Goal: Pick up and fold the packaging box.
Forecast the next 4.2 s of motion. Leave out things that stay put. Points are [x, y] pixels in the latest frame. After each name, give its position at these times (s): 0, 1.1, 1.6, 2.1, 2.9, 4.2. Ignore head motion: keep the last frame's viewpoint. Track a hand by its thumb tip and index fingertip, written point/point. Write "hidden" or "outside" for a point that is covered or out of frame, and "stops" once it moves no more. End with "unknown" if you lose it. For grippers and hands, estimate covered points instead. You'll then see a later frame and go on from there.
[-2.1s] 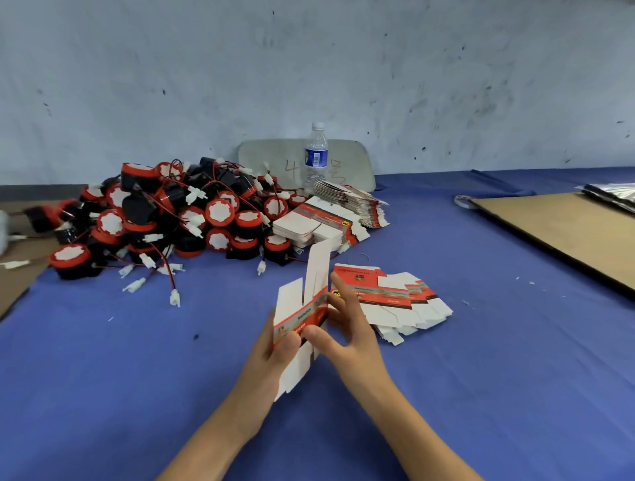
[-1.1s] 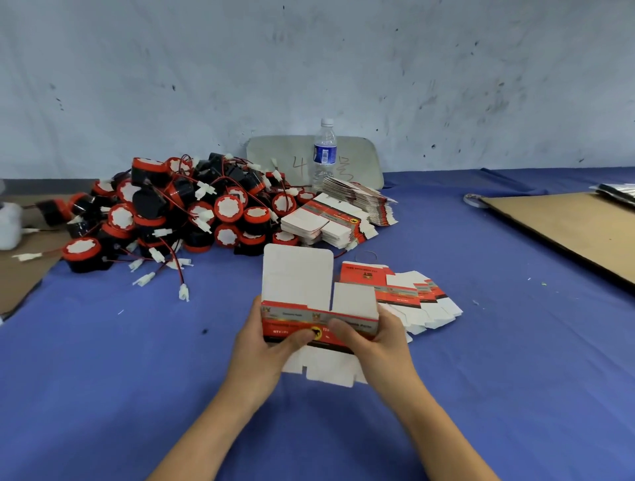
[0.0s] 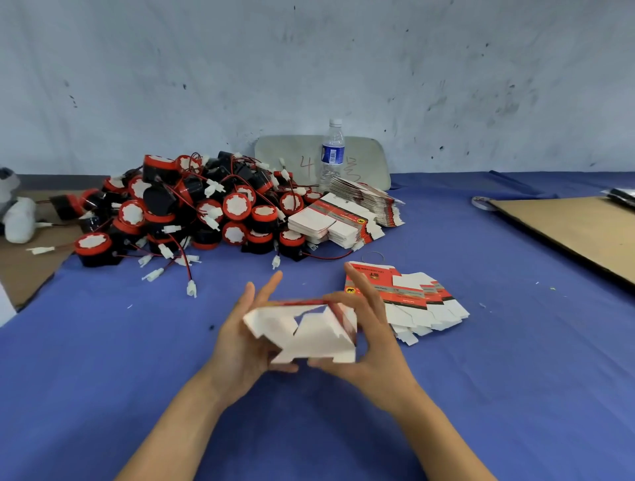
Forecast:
red and white packaging box: [303, 331] [330, 334] [325, 336] [324, 328] [323, 327] [333, 327]
left hand: [260, 287]/[287, 273] [325, 321]/[326, 305] [308, 327]/[297, 308] [322, 318]/[307, 281] [334, 339]/[306, 305] [349, 367]/[313, 281]
right hand: [301, 360]/[318, 295] [355, 317]/[335, 292] [340, 311]/[350, 304] [338, 307]/[325, 312] [324, 314]/[332, 307] [330, 319]/[334, 284]

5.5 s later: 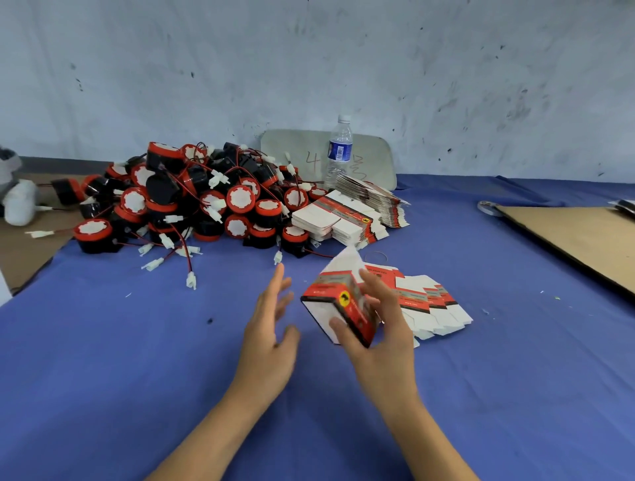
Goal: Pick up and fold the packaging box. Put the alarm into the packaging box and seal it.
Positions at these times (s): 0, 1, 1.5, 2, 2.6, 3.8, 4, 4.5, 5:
red and white packaging box: [341, 300] [292, 301] [293, 302] [290, 306] [290, 306] [302, 308] [303, 308] [304, 307] [310, 310]
red and black wired alarm: [295, 241] [296, 240] [327, 201] [260, 270] [297, 290] [296, 309] [296, 310] [302, 308] [306, 306]
left hand: [301, 318]/[288, 262] [310, 320]/[268, 270] [314, 322]/[245, 259] [282, 291]/[240, 242] [306, 309]/[279, 260] [302, 313]/[286, 324] [297, 315]/[282, 324] [303, 318]/[294, 322] [296, 330]/[305, 322]
right hand: [325, 318]/[354, 269] [316, 257]/[321, 254] [351, 209]/[353, 222] [298, 285]/[294, 284] [278, 318]/[299, 260] [336, 290]/[336, 278] [355, 295]/[349, 289] [326, 299]/[314, 297] [322, 294]/[323, 289]

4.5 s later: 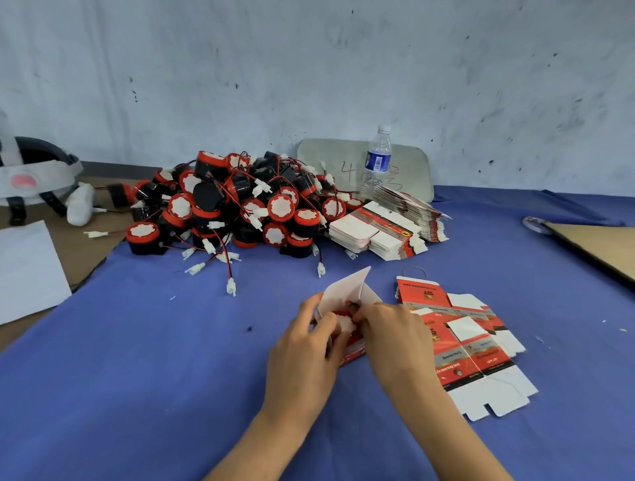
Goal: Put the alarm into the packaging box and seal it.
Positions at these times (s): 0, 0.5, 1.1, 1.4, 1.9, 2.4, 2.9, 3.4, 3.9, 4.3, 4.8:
red and white packaging box: [347, 322] [353, 326] [344, 331] [353, 331] [354, 331] [351, 332] [356, 328] [350, 334] [389, 373] [392, 383] [383, 374]
left hand: [344, 334]/[336, 337] [336, 345]/[346, 338] [362, 371]/[360, 319] [369, 369]/[374, 321] [363, 369]/[366, 321] [366, 369]/[366, 317] [355, 364]/[363, 317] [347, 346]/[352, 304] [397, 392]/[392, 367] [407, 399]/[402, 375] [387, 372]/[380, 359]
right hand: [368, 315]/[355, 312] [364, 309]/[364, 304] [375, 338]/[367, 330] [386, 334]/[370, 315] [394, 315]/[398, 308] [379, 327]/[376, 306] [377, 331]/[368, 334] [363, 337]/[360, 338] [406, 316]/[406, 290] [393, 324]/[371, 325] [375, 344]/[369, 324]

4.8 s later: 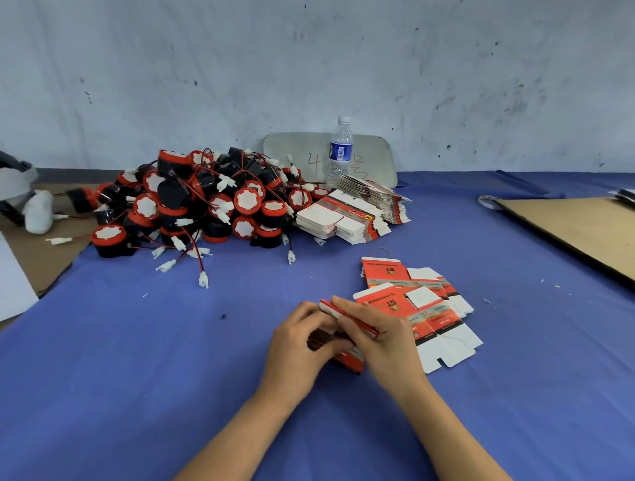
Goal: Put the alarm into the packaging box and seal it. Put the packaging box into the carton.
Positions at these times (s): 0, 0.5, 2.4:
left hand: [350, 339]/[343, 328] [315, 320]/[314, 322] [326, 329]/[356, 326]
right hand: [338, 315]/[329, 297] [332, 326]/[324, 309] outside

